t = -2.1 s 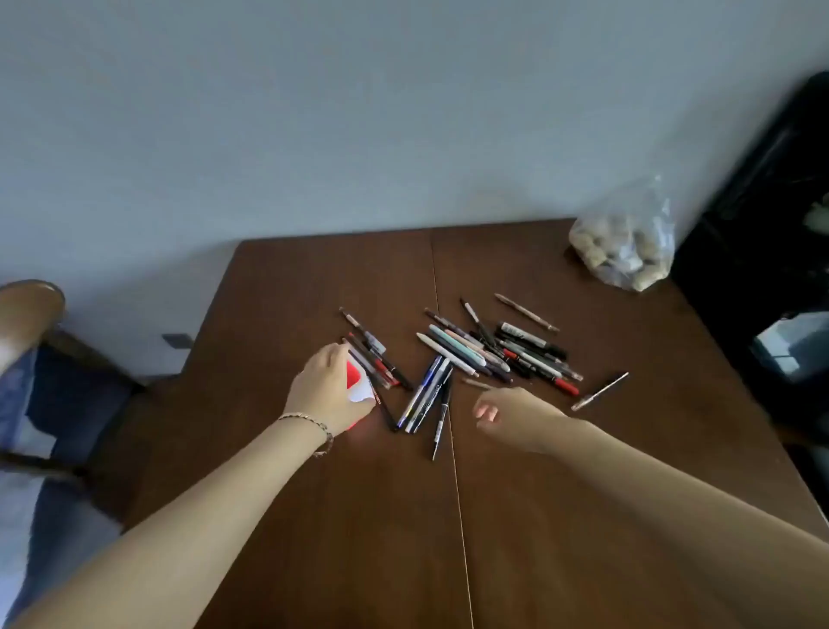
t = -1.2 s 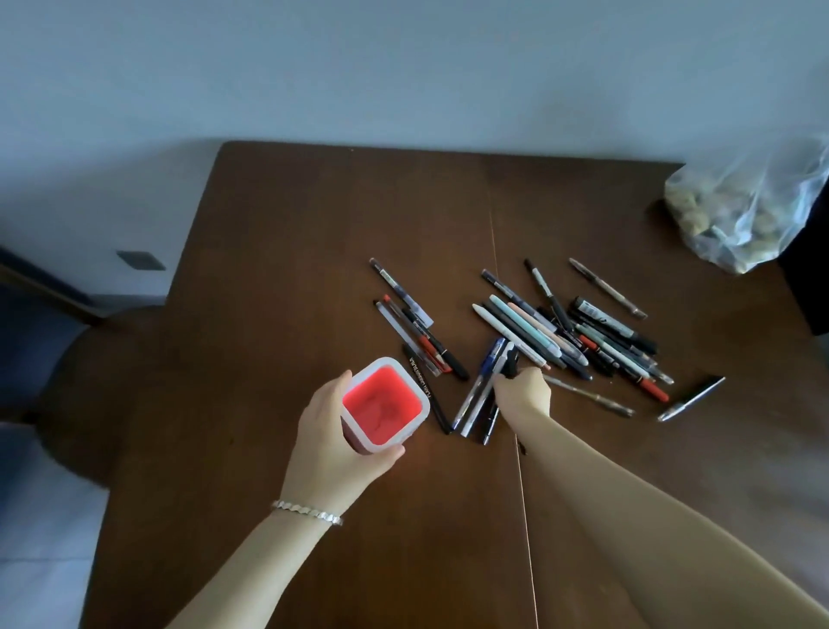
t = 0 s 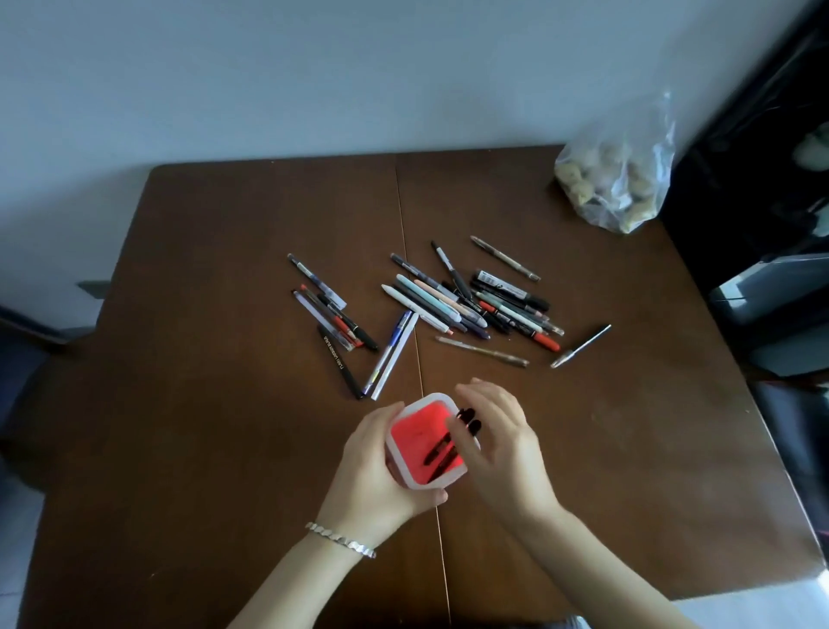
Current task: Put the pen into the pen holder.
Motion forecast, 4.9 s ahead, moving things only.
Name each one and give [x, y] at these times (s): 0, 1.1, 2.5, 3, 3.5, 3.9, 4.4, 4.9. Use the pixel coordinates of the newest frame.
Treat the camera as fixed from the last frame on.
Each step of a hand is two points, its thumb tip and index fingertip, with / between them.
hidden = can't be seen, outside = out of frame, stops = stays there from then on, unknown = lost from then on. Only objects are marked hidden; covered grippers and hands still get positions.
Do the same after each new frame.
red and white pen holder: [430, 444] [405, 406] [403, 464] [424, 450] [428, 428] [482, 388] [493, 397] [463, 412]
pair of black pens: [452, 442] [404, 394] [425, 419] [423, 432] [427, 407] [486, 370] [498, 382] [458, 398]
translucent beige pen: [482, 350] [467, 363] [406, 441] [439, 429] [449, 421] [504, 395] [511, 407] [474, 429]
black pen with clear cap: [582, 345] [524, 367] [507, 449] [497, 398] [438, 414] [495, 379] [503, 390] [466, 405]
blue pen and white pen pair: [391, 354] [391, 354] [391, 354] [391, 354] [391, 354] [399, 338] [415, 349] [381, 374]
left hand: [452, 492]/[413, 403] [423, 447]/[391, 374] [439, 500]/[407, 417] [445, 489]/[411, 414] [443, 471]/[412, 386] [413, 355]/[397, 333] [409, 378]/[398, 366] [420, 355]/[421, 350]
right hand: [447, 418]/[450, 385] [494, 359]/[495, 350] [382, 448]/[411, 445] [507, 373]/[520, 320] [450, 453]/[463, 364] [463, 430]/[495, 350] [479, 439]/[509, 363] [446, 452]/[475, 377]

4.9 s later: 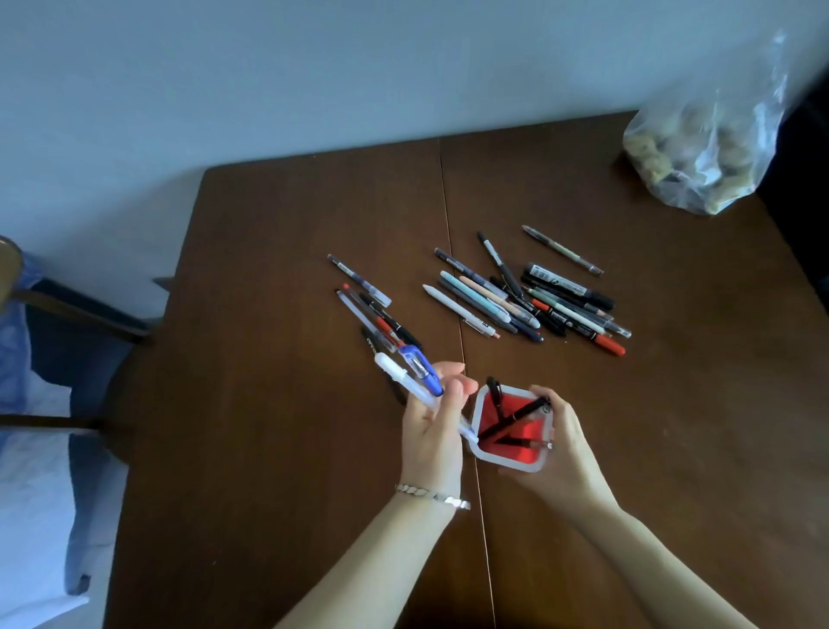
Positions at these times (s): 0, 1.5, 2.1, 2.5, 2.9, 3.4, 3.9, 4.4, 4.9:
red and white pen holder: [512, 427] [506, 422] [509, 421] [515, 425] [530, 434] [512, 426] [510, 421] [512, 426] [516, 430]
blue pen and white pen pair: [422, 385] [510, 412] [506, 409] [506, 407] [511, 409] [518, 412] [520, 414] [518, 408] [520, 406]
slim black pen: [373, 346] [363, 371] [365, 354] [394, 395] [500, 426] hidden hidden hidden hidden
translucent grey pen: [363, 319] [363, 319] [369, 360] [404, 391] [507, 418] [493, 433] [492, 433] [491, 431] hidden
red pen and black pen pair: [382, 318] [382, 318] [382, 318] [382, 318] [382, 318] [382, 318] [399, 341] [421, 356] [489, 418]
left hand: [463, 372]/[464, 366] [376, 368]/[373, 362] [371, 355]/[388, 347] [410, 374]/[409, 359] [522, 419]/[516, 385] [471, 394]/[486, 375] [386, 339]/[396, 330] [446, 333]/[446, 320] [491, 396]/[496, 366]

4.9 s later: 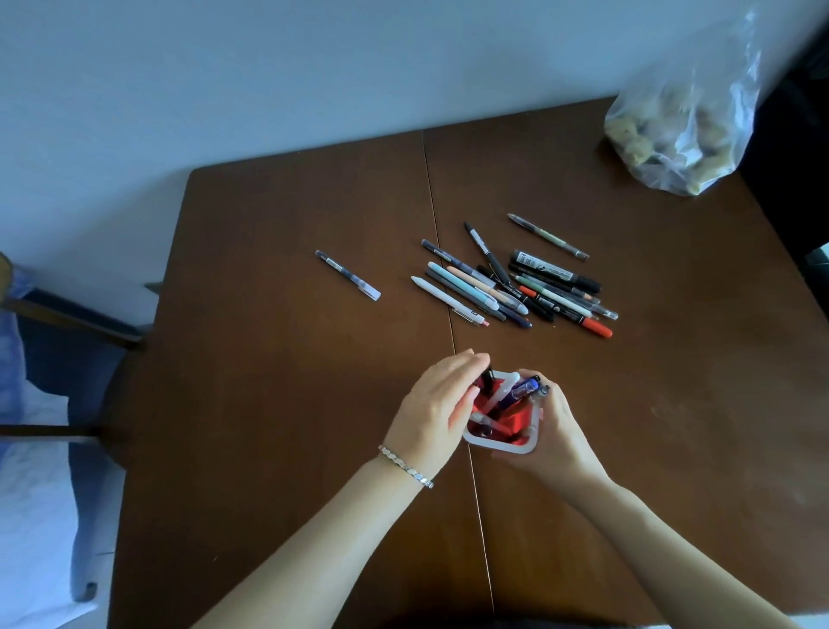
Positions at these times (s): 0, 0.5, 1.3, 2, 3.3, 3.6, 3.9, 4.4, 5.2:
red and white pen holder: [503, 412] [460, 346] [501, 352] [523, 374] [537, 379] [521, 382] [515, 382] [451, 368] [450, 371]
blue pen and white pen pair: [510, 392] [482, 333] [528, 351] [535, 364] hidden hidden hidden hidden hidden
red pen and black pen pair: [477, 402] [443, 344] [489, 366] [492, 373] hidden hidden hidden hidden hidden
patterned pen with frosted cap: [348, 275] [348, 275] [431, 310] [407, 313] hidden hidden hidden hidden hidden
white pen with pink clicker: [449, 301] [449, 301] [446, 297] [425, 327] hidden hidden hidden hidden hidden
black marker with red caps: [566, 313] [566, 313] [566, 313] [566, 313] [566, 313] [559, 308] [571, 328] [529, 340] [475, 474]
pale green pen: [554, 297] [554, 297] [554, 297] [554, 297] [554, 297] [549, 292] [538, 316] [511, 378] [464, 373]
left hand: [477, 380]/[482, 351] [368, 323]/[378, 286] [438, 309]/[456, 296] [424, 297]/[439, 283] [522, 369]/[535, 329] [520, 430]/[501, 326] [517, 418]/[500, 341] [468, 388]/[432, 326] [468, 399]/[445, 347]
right hand: [489, 456]/[515, 373] [449, 393]/[470, 321] [494, 417]/[521, 329] [512, 426]/[534, 341] [574, 390]/[570, 309] [578, 325]/[573, 297] [596, 360]/[589, 335] [544, 347]/[530, 329] [468, 391]/[467, 347]

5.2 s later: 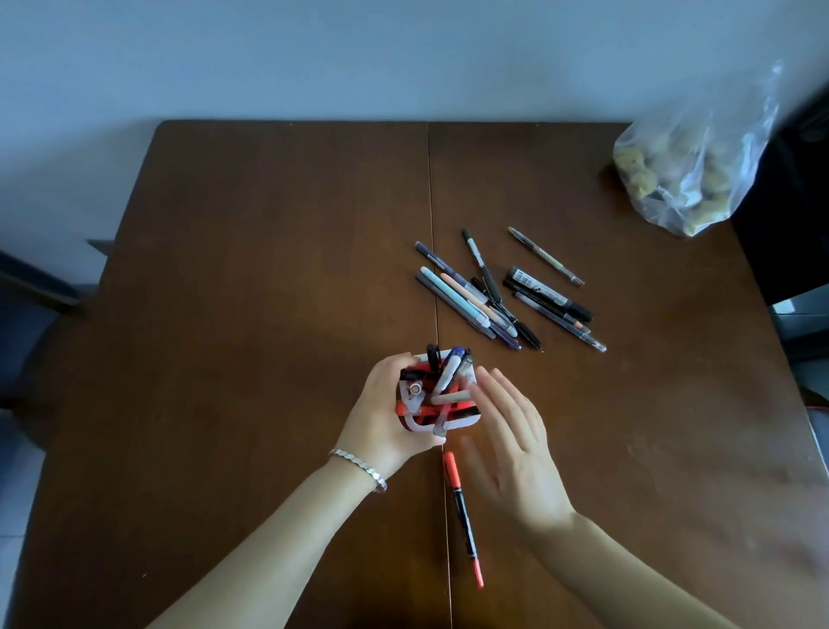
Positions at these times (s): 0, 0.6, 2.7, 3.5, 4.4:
black marker with red caps: [462, 517] [481, 514] [432, 398] hidden [429, 405]
bunch of teal, grey and navy pens: [461, 305] [461, 305] [535, 363] [530, 439] [456, 379]
left hand: [456, 426]/[436, 366] [450, 432]/[428, 359] [448, 423]/[421, 349] [496, 446]/[504, 430] [421, 357]/[431, 324]
right hand: [462, 423]/[465, 374] [468, 482]/[471, 454] [539, 390]/[535, 395] [506, 450]/[490, 464] [469, 366]/[467, 364]

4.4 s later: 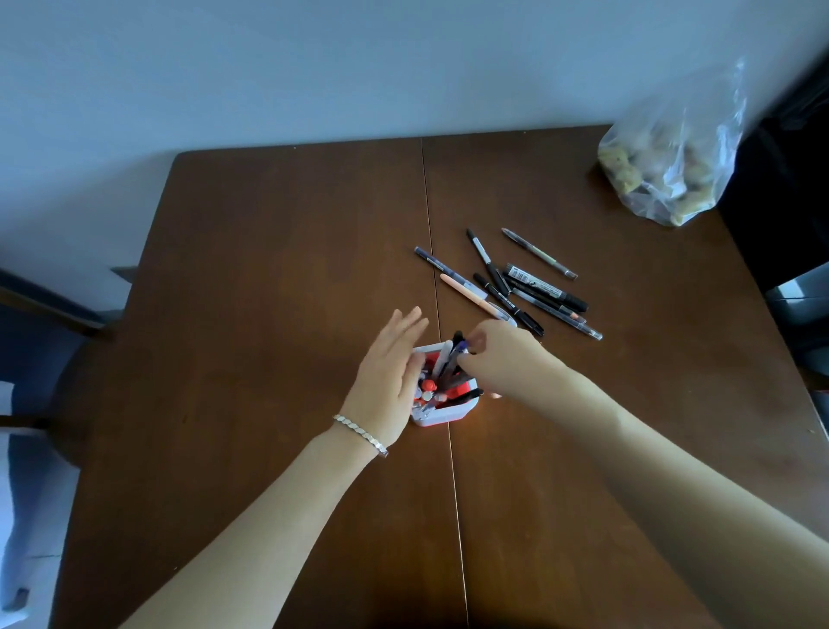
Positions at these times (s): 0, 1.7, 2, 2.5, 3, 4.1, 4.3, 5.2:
red and white pen holder: [443, 386] [578, 374] [539, 392] [521, 401] [528, 402] [529, 402] [521, 398] hidden
black marker with red caps: [429, 386] [581, 372] [535, 396] [517, 405] [521, 405] [526, 404] [523, 405] hidden
peach pen and purple pen pair: [465, 287] [456, 332] [459, 304] [474, 341] [492, 366] hidden hidden hidden
pair of dark gel pens: [556, 310] [556, 310] [556, 310] [556, 310] [556, 310] [556, 310] [556, 312] [548, 368]
left hand: [421, 345]/[429, 316] [446, 329]/[451, 335] [484, 303]/[484, 297] [509, 344]/[519, 346] [508, 373]/[514, 368] [548, 435]/[534, 351] [516, 445]/[503, 331] unknown
right hand: [467, 352]/[465, 353] [541, 404]/[560, 359] [511, 435]/[540, 367] [491, 440]/[530, 365] [492, 439]/[528, 367] [533, 437]/[540, 349] [599, 342]/[584, 308] unknown

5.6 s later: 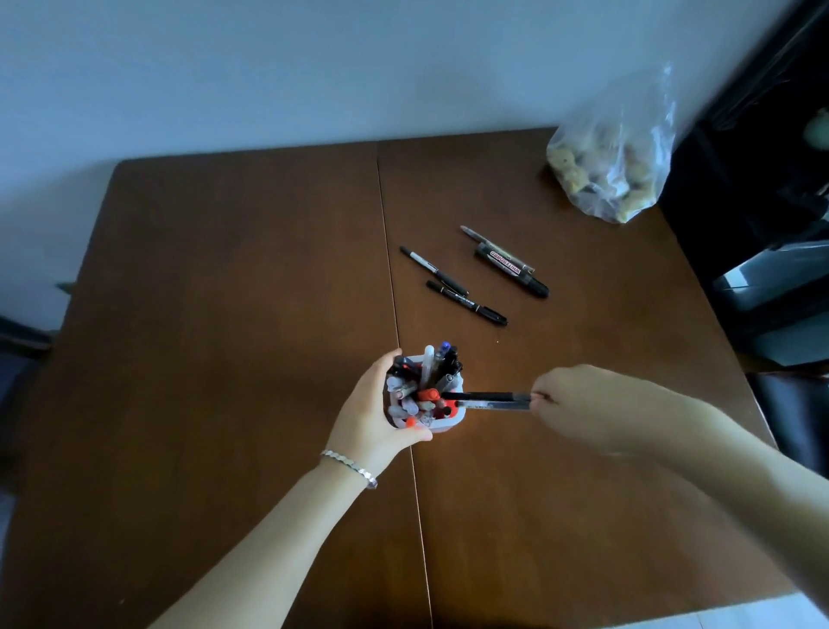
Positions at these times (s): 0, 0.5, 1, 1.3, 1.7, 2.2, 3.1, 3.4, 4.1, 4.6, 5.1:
pair of dark gel pens: [495, 401] [443, 403] [450, 406] [454, 408] [456, 408] [455, 409] [461, 406] stops
slim black twin-tip marker: [466, 302] [466, 302] [466, 302] [466, 303] [452, 282] [459, 294] [439, 365] [500, 343] hidden hidden hidden
black pen with white label: [434, 270] [434, 270] [434, 270] [434, 270] [435, 272] [439, 289] [455, 391] [459, 392] hidden hidden hidden
thick black marker: [512, 270] [512, 270] [512, 270] [512, 270] [512, 270] [512, 270] [512, 270] [512, 270] [512, 270] [489, 255] [500, 280]
clear pen with yellowish barrel: [497, 249] [497, 249] [497, 249] [497, 249] [497, 249] [497, 249] [497, 249] [497, 249] [497, 249] [475, 239] [485, 270]
right hand: [532, 391]/[539, 408] [422, 377]/[442, 324] [416, 424]/[428, 353] [480, 319]/[480, 294] [459, 308]/[461, 289] [460, 309]/[463, 314] [446, 373]/[448, 355] [506, 358]/[494, 326] [411, 362]/[433, 314] [481, 276]/[489, 237] [508, 307]/[514, 297]

